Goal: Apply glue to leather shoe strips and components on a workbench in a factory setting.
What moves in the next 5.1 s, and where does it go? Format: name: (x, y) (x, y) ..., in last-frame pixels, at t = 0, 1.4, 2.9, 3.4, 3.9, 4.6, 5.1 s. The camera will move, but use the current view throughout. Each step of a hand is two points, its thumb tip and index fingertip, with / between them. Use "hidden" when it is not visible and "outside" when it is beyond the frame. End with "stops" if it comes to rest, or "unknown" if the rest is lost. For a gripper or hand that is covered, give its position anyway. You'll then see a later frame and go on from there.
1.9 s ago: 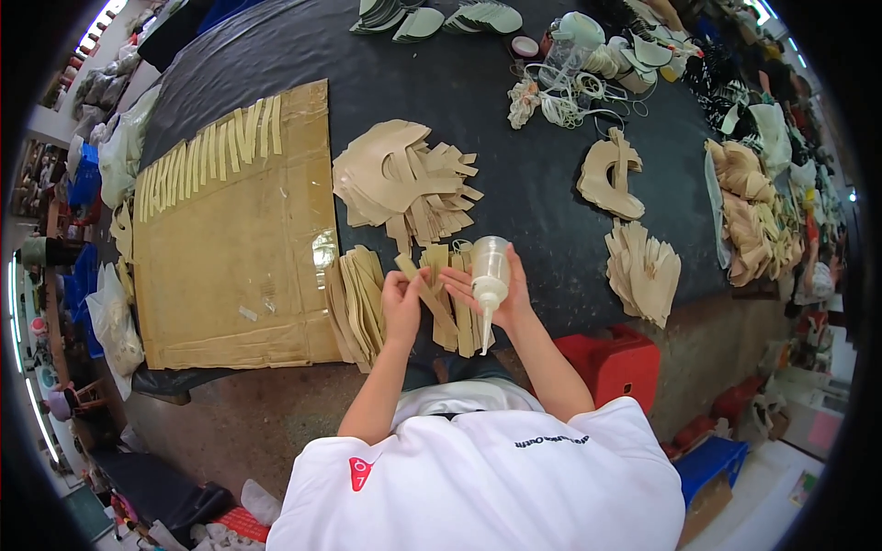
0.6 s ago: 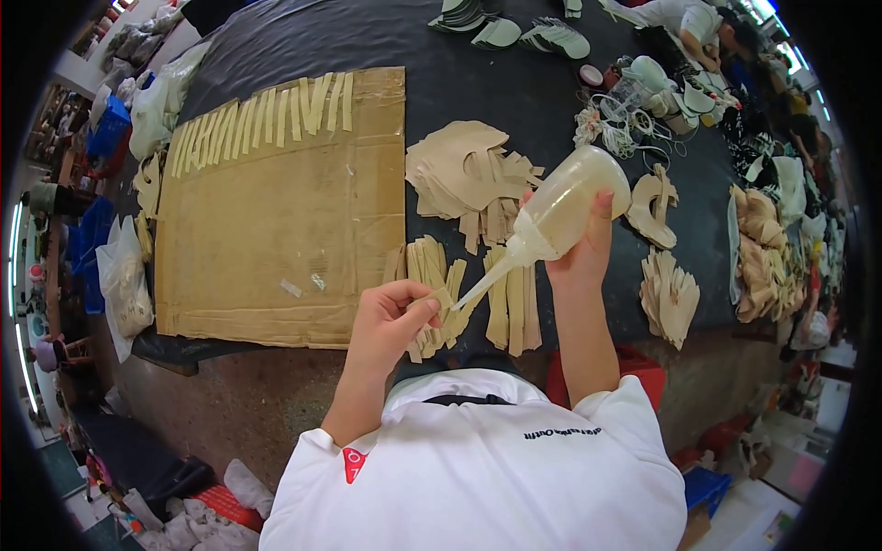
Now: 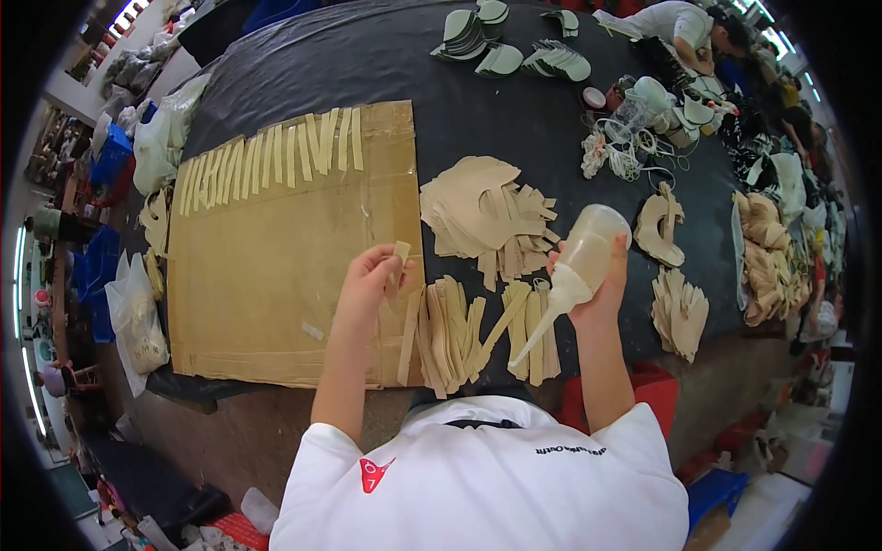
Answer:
translucent glue squeeze bottle: (583, 262) (617, 327) (627, 275) (622, 279) (614, 285) (627, 323) (619, 327)
beige leather strip: (400, 258) (413, 219) stops
beige leather strip: (498, 331) (498, 331) (520, 348) (512, 348) (472, 325) (396, 223) (399, 218)
left hand: (397, 256)/(405, 255) (422, 192)/(408, 193) (524, 349)/(528, 364) (510, 348)/(514, 362) (466, 321)/(477, 332) (399, 184)/(389, 184) (517, 303)/(509, 289)
right hand: (628, 235)/(576, 230) (651, 314)/(618, 307) (671, 265)/(637, 238) (667, 268)/(630, 240) (661, 264)/(614, 252) (665, 309)/(626, 302) (653, 312)/(618, 307)

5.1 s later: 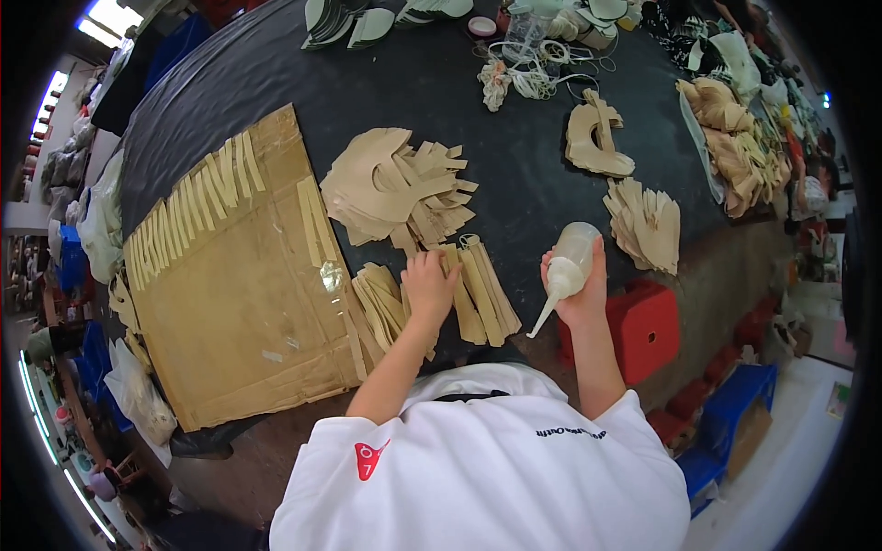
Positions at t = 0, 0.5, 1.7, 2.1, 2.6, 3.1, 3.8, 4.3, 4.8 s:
translucent glue squeeze bottle: (569, 263) (565, 259) (487, 235) (470, 252) (465, 253) (476, 272) (533, 254) (563, 260) (603, 166)
beige leather strip: (459, 296) (458, 288) (394, 374) (367, 382) (356, 391) (345, 383) (311, 266) (313, 304) (298, 305)
left hand: (455, 267)/(441, 256) (457, 271)/(453, 265) (386, 376)/(389, 377) (360, 385)/(366, 384) (352, 388)/(355, 390) (341, 383)/(346, 382) (305, 260)/(311, 261) (313, 296)/(319, 301) (417, 174)/(410, 150)
right hand: (604, 238)/(562, 241) (593, 231)/(553, 240) (542, 213)/(494, 183) (520, 228)/(471, 199) (521, 233)/(468, 199) (525, 238)/(469, 224) (575, 228)/(517, 235) (611, 249)/(564, 236) (619, 163)/(616, 159)

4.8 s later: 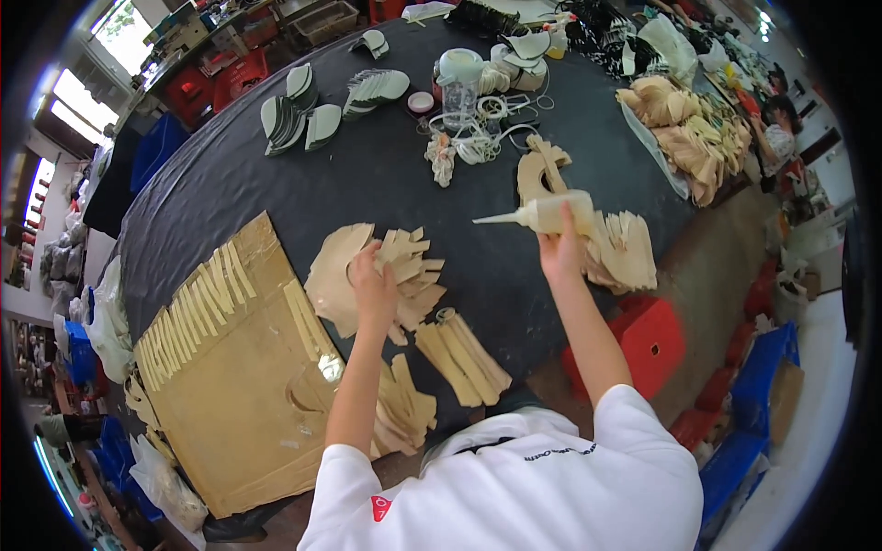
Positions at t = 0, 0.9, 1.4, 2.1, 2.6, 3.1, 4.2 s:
translucent glue squeeze bottle: (554, 214) (510, 152) (578, 164) (425, 284) (417, 308) (428, 288) (452, 297)
beige leather strip: (296, 398) (296, 398) (296, 398) (296, 398) (324, 405) (333, 424) (295, 379)
left hand: (385, 266)/(374, 245) (445, 179)/(450, 172) (387, 222)/(387, 216) (304, 378)/(295, 385) (319, 410)/(327, 390) (325, 423)/(326, 417) (300, 377)/(307, 380)
right hand: (568, 206)/(566, 202) (500, 150)/(520, 142) (599, 152)/(579, 146) (435, 276)/(435, 252) (432, 301)/(434, 262) (450, 271)/(439, 232) (472, 278)/(456, 254)

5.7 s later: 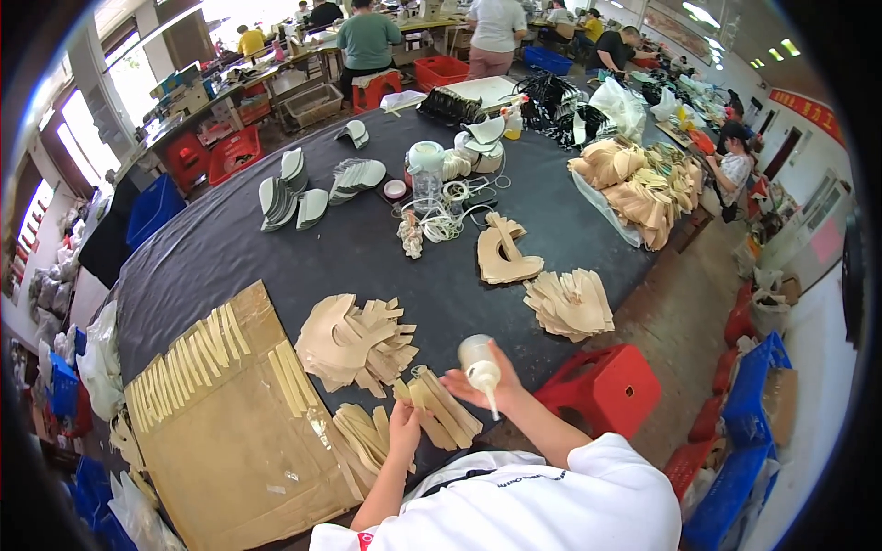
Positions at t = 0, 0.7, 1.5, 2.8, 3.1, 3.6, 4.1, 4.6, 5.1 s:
translucent glue squeeze bottle: (480, 364) (436, 321) (410, 331) (505, 360) (506, 356) (498, 359) (448, 373) (437, 375) (430, 343)
beige leather strip: (405, 395) (346, 434) (327, 449) (277, 377) (276, 387) stops
beige leather strip: hidden hidden hidden hidden (425, 415) (424, 410) (418, 409) (374, 431) (372, 448)
left hand: (418, 408)/(418, 406) (351, 430)/(352, 428) (323, 448)/(326, 445) (278, 362)/(267, 364) (417, 396)/(398, 387) (417, 402)/(408, 390) (424, 416)/(425, 413) (371, 439)/(378, 439) (367, 449)/(371, 446)
right hand: (493, 341)/(461, 359) (458, 297)/(430, 296) (429, 314)/(411, 291) (523, 340)/(508, 337) (529, 333)/(513, 334) (516, 335)/(498, 339) (452, 345)/(429, 380) (445, 345)/(419, 366) (448, 323)/(434, 312)

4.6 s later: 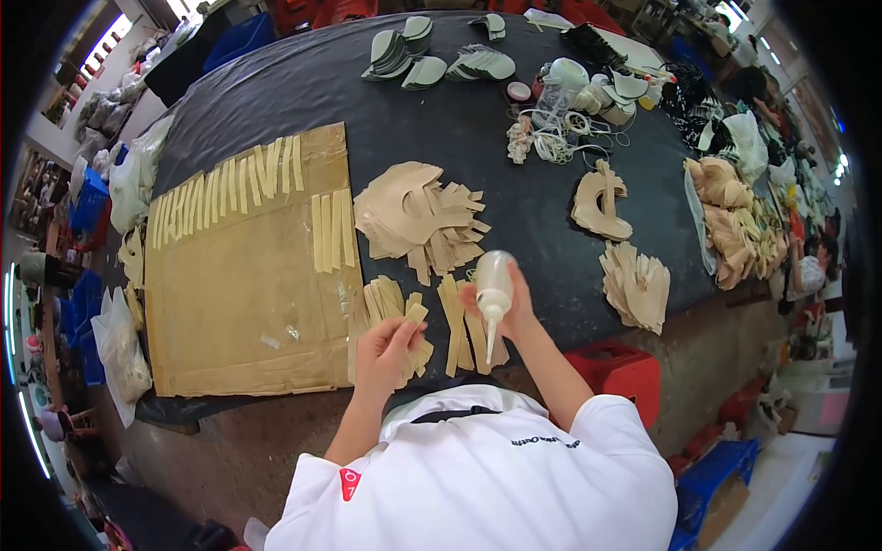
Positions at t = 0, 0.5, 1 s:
translucent glue squeeze bottle: (493, 287) (518, 249) (491, 259)
beige leather strip: (415, 317) (403, 334) (379, 339)
left hand: (407, 324)/(413, 328) (397, 334)/(402, 332) (372, 338)/(377, 335)
right hand: (517, 260)/(478, 270) (552, 238)/(533, 220) (520, 243)/(505, 227)

